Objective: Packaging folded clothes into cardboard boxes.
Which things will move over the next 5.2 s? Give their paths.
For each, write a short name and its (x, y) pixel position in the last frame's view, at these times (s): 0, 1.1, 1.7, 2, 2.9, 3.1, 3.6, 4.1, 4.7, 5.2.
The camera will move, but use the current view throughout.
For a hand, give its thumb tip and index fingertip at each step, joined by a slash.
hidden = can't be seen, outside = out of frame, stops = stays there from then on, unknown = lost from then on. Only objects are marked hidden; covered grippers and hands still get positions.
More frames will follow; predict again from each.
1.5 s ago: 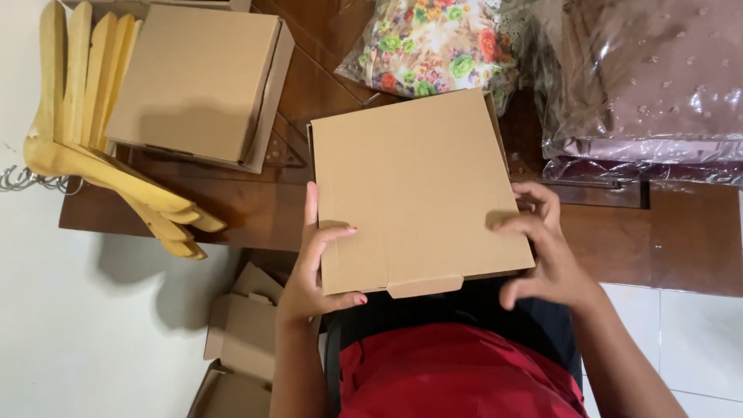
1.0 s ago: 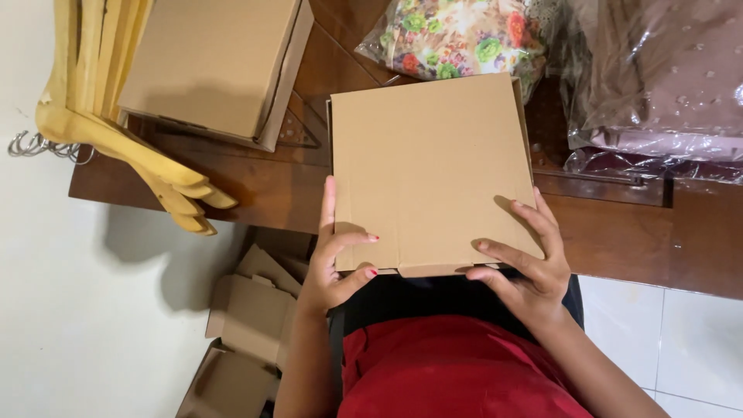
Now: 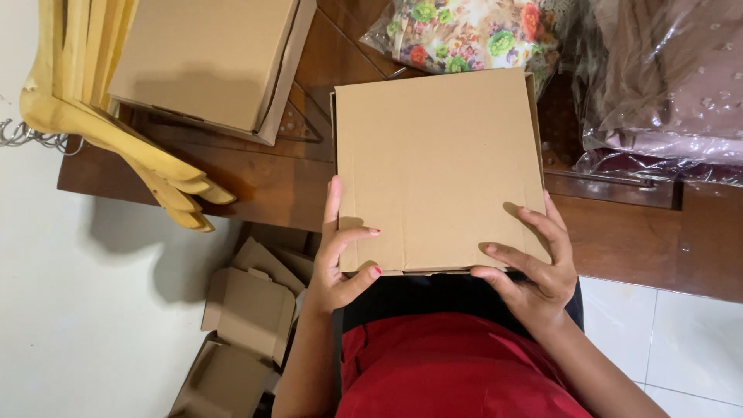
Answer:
brown cardboard box: (438, 173) (432, 148) (407, 81) outside hidden hidden hidden hidden outside outside
brown cardboard box: (238, 346) (238, 346) (238, 346) (238, 346) (238, 346) (238, 346) (125, 410) outside outside (200, 160)
left hand: (376, 265)/(376, 232) (359, 136)/(333, 85) (313, 213)/(249, 111) (159, 81)/outside (333, 268)/(316, 264) (339, 273)/(337, 271) (317, 285)/(312, 286) (288, 309)/(283, 309) (271, 281)/(273, 273) (312, 397)/(316, 401)
right hand: (471, 275)/(489, 249) (501, 94)/(528, 44) (494, 167)/(527, 74) (366, 20)/outside (341, 197)/(314, 154) (355, 191)/(308, 147) (362, 178)/(315, 137) (354, 185)/(305, 142) (232, 322)/(225, 304) outside

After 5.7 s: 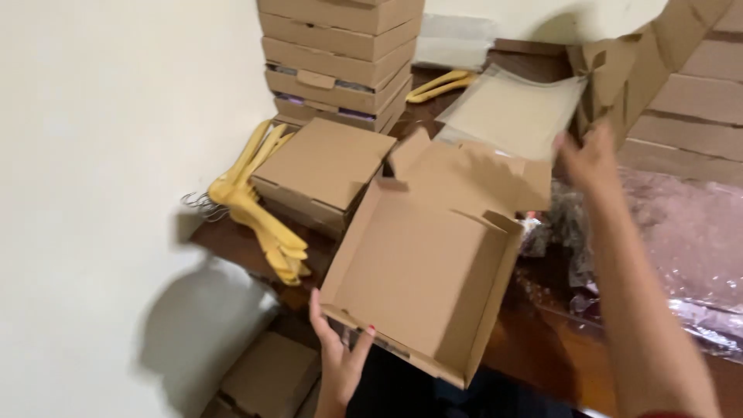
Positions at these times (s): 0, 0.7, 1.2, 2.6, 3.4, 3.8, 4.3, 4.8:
brown cardboard box: (427, 250) (455, 209) (467, 221) (445, 234) (477, 233) (475, 231) (477, 241) (467, 259)
brown cardboard box: hidden (416, 295) (453, 312) (442, 330) hidden hidden hidden hidden
bagged floral garment: (534, 230) (534, 230) (534, 230) (566, 152) (469, 259) (465, 257) (471, 261) (475, 281)
left hand: (366, 324)/(316, 292) (368, 275)/(334, 249) (386, 303)/(351, 268) (418, 340)/(407, 314) (455, 326)/(443, 310) (437, 355)/(434, 306) (443, 307)/(439, 262) (404, 194)/(411, 201)
right hand: (560, 135)/(589, 125) (439, 328)/(486, 269) (547, 248)/(558, 229) (565, 156)/(590, 146) (505, 221)/(512, 209) (497, 245)/(536, 196) (447, 321)/(443, 264) (531, 218)/(540, 208)

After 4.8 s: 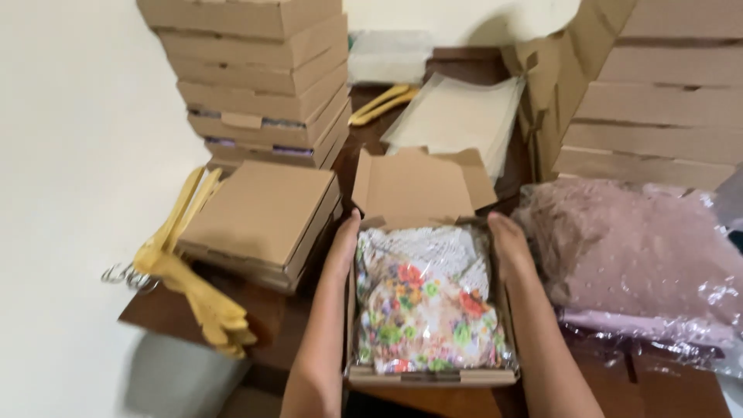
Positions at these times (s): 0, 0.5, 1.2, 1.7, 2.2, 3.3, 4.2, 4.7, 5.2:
brown cardboard box: (427, 273) (437, 255) (435, 287) (433, 295) (440, 284) (441, 288) (435, 277) (431, 272) (428, 275)
left hand: (355, 213)/(366, 218) (371, 220)/(365, 209) (349, 256)/(356, 222) (363, 257)/(368, 237) (372, 370)/(358, 294) (384, 363)/(358, 310) (385, 340)/(384, 302) (419, 337)/(373, 286) (417, 339)/(374, 287)
right hand: (484, 223)/(492, 211) (513, 214)/(501, 207) (503, 245)/(503, 235) (508, 342)/(514, 271) (515, 374)/(512, 321) (468, 378)/(481, 350) (466, 335)/(496, 262) (458, 295)/(514, 243) (455, 258)/(471, 221)

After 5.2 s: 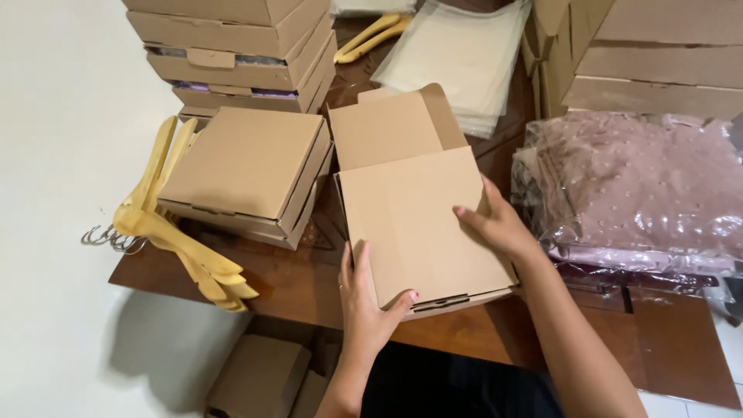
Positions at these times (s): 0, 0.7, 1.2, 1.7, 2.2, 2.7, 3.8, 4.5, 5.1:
brown cardboard box: (426, 229) (456, 202) (317, 61) (227, 137) (236, 146) stops
brown cardboard box: (395, 130) (395, 130) (395, 130) (395, 130) (395, 130) (395, 130) (395, 130) (395, 130) (434, 207)
bagged dusty pink dotted garment: (633, 186) (633, 186) (633, 186) (633, 186) (633, 186) (633, 186) (503, 211) (420, 247) (441, 233)
left hand: (415, 296)/(368, 244) (412, 294)/(358, 236) (196, 175)/(157, 130) (159, 163)/(127, 160) (211, 203)/(156, 186) (465, 271)/(462, 233) (409, 158)/(382, 120) (382, 219)/(351, 195) (341, 170)/(359, 173)
right hand: (454, 209)/(471, 168) (525, 240)/(570, 196) (415, 124)/(449, 75) (271, 150)/(288, 121) (349, 245)/(341, 225) outside (550, 168)/(540, 166) (460, 294)/(427, 263) (480, 160)/(472, 165)

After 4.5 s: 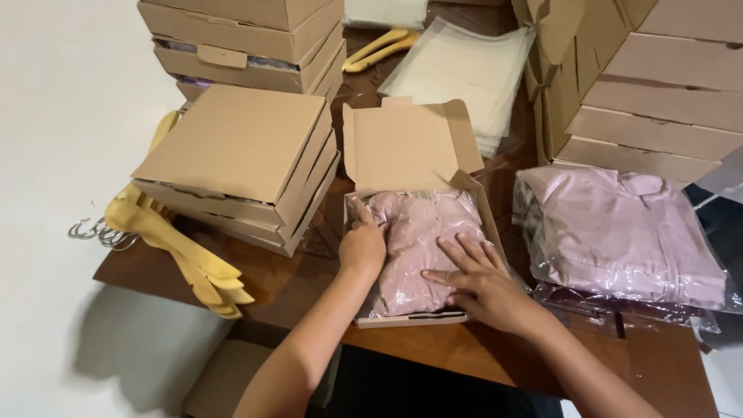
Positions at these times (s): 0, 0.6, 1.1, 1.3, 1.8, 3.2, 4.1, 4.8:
brown cardboard box: (420, 221) (430, 223) (433, 204) (439, 204) (451, 239) (434, 242) (441, 238) (437, 259)
bagged dusty pink dotted garment: (420, 252) (442, 238) (442, 238) (442, 238) (442, 238) hidden hidden hidden
left hand: (379, 226)/(351, 199) (342, 176)/(359, 180) (358, 162)/(363, 159) (366, 166)/(370, 162) (393, 244)/(374, 194) (388, 310)/(406, 292) (386, 303)/(353, 248) (388, 246)/(354, 215)
right hand: (452, 304)/(423, 271) (478, 178)/(470, 182) (504, 155)/(494, 154) (509, 161)/(502, 165) (498, 235)/(502, 191) (462, 317)/(463, 284) (404, 331)/(397, 289) (455, 235)/(482, 207)

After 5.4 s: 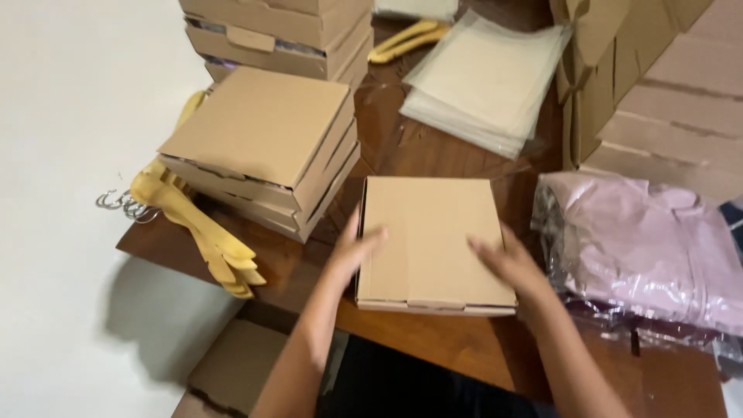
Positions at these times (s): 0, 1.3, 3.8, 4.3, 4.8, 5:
brown cardboard box: (433, 244) (243, 99) hidden hidden hidden hidden
brown cardboard box: (238, 366) (238, 366) (261, 350) (254, 350) (226, 389) (192, 375)
left hand: (385, 233)/(367, 202) (215, 121)/(224, 124) (292, 391)/(289, 405) (291, 384)/(284, 392) outside/(298, 403) (284, 407)/(274, 391)
right hand: (472, 241)/(482, 219) (272, 166)/(281, 126) unknown

